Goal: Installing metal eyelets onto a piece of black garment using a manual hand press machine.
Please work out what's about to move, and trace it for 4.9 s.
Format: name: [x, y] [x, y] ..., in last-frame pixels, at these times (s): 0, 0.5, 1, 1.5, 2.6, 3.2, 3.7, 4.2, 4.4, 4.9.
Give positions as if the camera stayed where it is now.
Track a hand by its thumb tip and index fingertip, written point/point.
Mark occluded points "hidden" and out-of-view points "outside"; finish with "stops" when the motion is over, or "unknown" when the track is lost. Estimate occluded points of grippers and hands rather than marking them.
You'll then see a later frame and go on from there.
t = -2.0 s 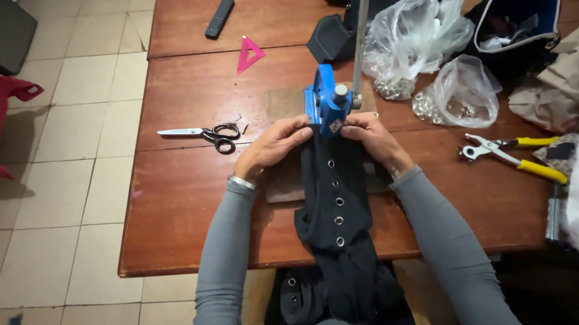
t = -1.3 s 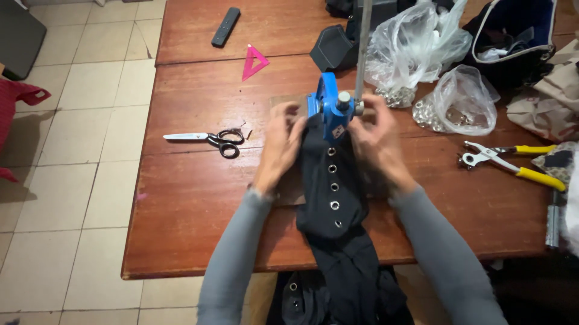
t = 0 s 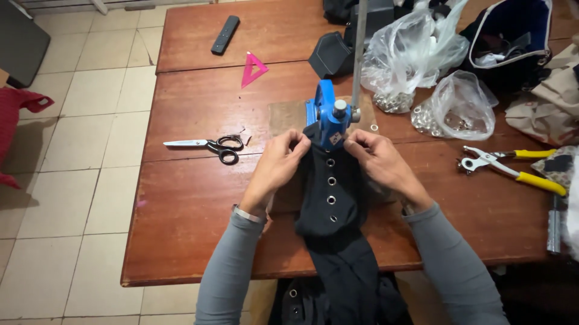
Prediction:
black garment: [337, 226] [335, 226] [333, 215] [331, 217] [333, 216] [330, 216] [331, 219] [331, 217] stops
left hand: [308, 140]/[304, 143] [305, 131]/[304, 139] [306, 107]/[306, 115] [295, 156]/[291, 153] [298, 124]/[297, 131] [297, 114]/[297, 118] [301, 115]/[297, 119] [309, 141]/[302, 131] [329, 156]/[321, 142] [328, 160]/[321, 141]
right hand: [347, 143]/[349, 153] [347, 134]/[346, 144] [341, 114]/[337, 110] [352, 156]/[358, 148] [351, 128]/[352, 132] [353, 124]/[354, 127] [352, 122]/[354, 122] [351, 120]/[356, 119] [351, 122]/[357, 116] [341, 151]/[341, 142]

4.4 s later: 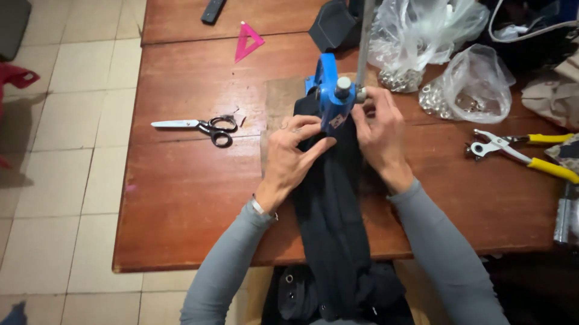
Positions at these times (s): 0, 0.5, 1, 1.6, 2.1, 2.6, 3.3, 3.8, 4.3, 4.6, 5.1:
black garment: [332, 208] [331, 204] [330, 205] [332, 208] [332, 214] [325, 212] [323, 215] [327, 217] [327, 212] [324, 212] [318, 195]
metal lever of the blue hand press: [365, 40] [365, 40] [365, 40] [365, 40] [365, 40] [365, 40] [365, 40] [365, 40] [346, 31] [327, 127] [358, 170]
small metal washer ring: [378, 106] [378, 106] [378, 106] [378, 106] [376, 110] hidden hidden [329, 139] [331, 134] stops
right hand: [356, 105]/[363, 98] [344, 137]/[344, 127] [344, 137]/[344, 129] [340, 141]/[339, 132] [382, 104]/[390, 94] [347, 137]/[330, 129] [334, 138]/[330, 128] [330, 141]/[330, 132] [417, 20]/[415, 2] [459, 233]/[438, 248] [366, 228]/[377, 225]

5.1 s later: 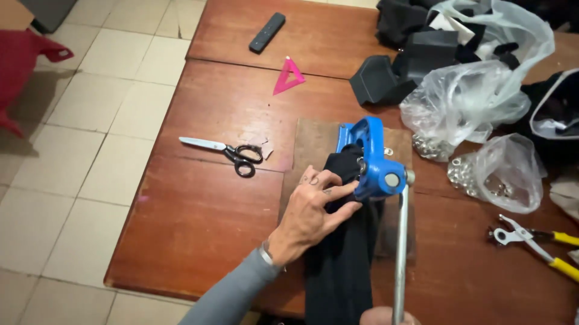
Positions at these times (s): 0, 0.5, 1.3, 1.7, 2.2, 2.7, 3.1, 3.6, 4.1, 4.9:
black garment: [340, 253] [353, 262] [353, 274] [350, 274] [353, 275] [349, 285] [351, 299] outside outside [358, 320]
metal lever of the blue hand press: [401, 253] [435, 231] [430, 111] stops
small metal washer ring: [360, 188] [360, 188] [360, 188] [360, 188] [360, 188] [361, 192] [358, 209] [382, 292] [383, 291] [377, 259]
small metal eyelet: hidden hidden hidden hidden hidden hidden hidden hidden [409, 202] [363, 201]
left hand: [355, 209]/[356, 187] [364, 203]/[361, 186] [360, 202]/[362, 183] [360, 201]/[361, 181] [358, 194]/[353, 167] [353, 183]/[351, 171] [350, 199]/[358, 195] [362, 306]/[366, 289] [361, 306]/[363, 290] [352, 273]/[356, 254]
right hand: [399, 318]/[407, 313] outside [376, 199]/[383, 188] [370, 192]/[377, 185] [512, 236]/[514, 242] [378, 179]/[366, 173] [374, 197]/[366, 198] [487, 191]/[489, 176] [413, 205]/[417, 196] [383, 300]/[376, 260]

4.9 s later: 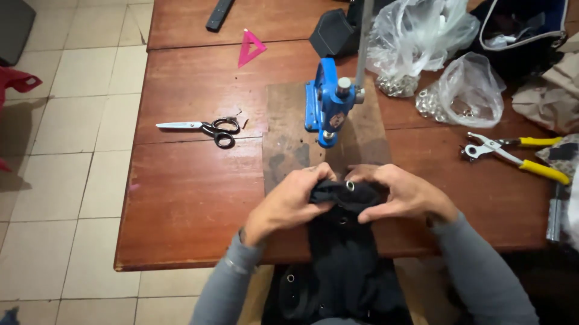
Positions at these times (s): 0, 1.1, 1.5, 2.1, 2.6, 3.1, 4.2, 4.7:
black garment: [344, 244] [336, 211] [336, 211] [335, 211] [335, 208] [335, 205] [332, 199] [332, 197]
small metal washer ring: [350, 186] [340, 133] [339, 127] [337, 134] [333, 137] [328, 133] hidden hidden
left hand: [330, 204]/[331, 186] [311, 155]/[309, 142] [311, 147]/[315, 134] [313, 121]/[318, 125] [308, 109]/[317, 119] [310, 104]/[311, 103] [308, 113]/[305, 112] [308, 99]/[303, 97]
right hand: [362, 221]/[350, 188] [344, 148]/[349, 133] [344, 136]/[332, 127] [343, 124]/[335, 125] [342, 114]/[330, 120] [336, 102]/[331, 97] [350, 111]/[352, 109] [349, 103]/[352, 92]

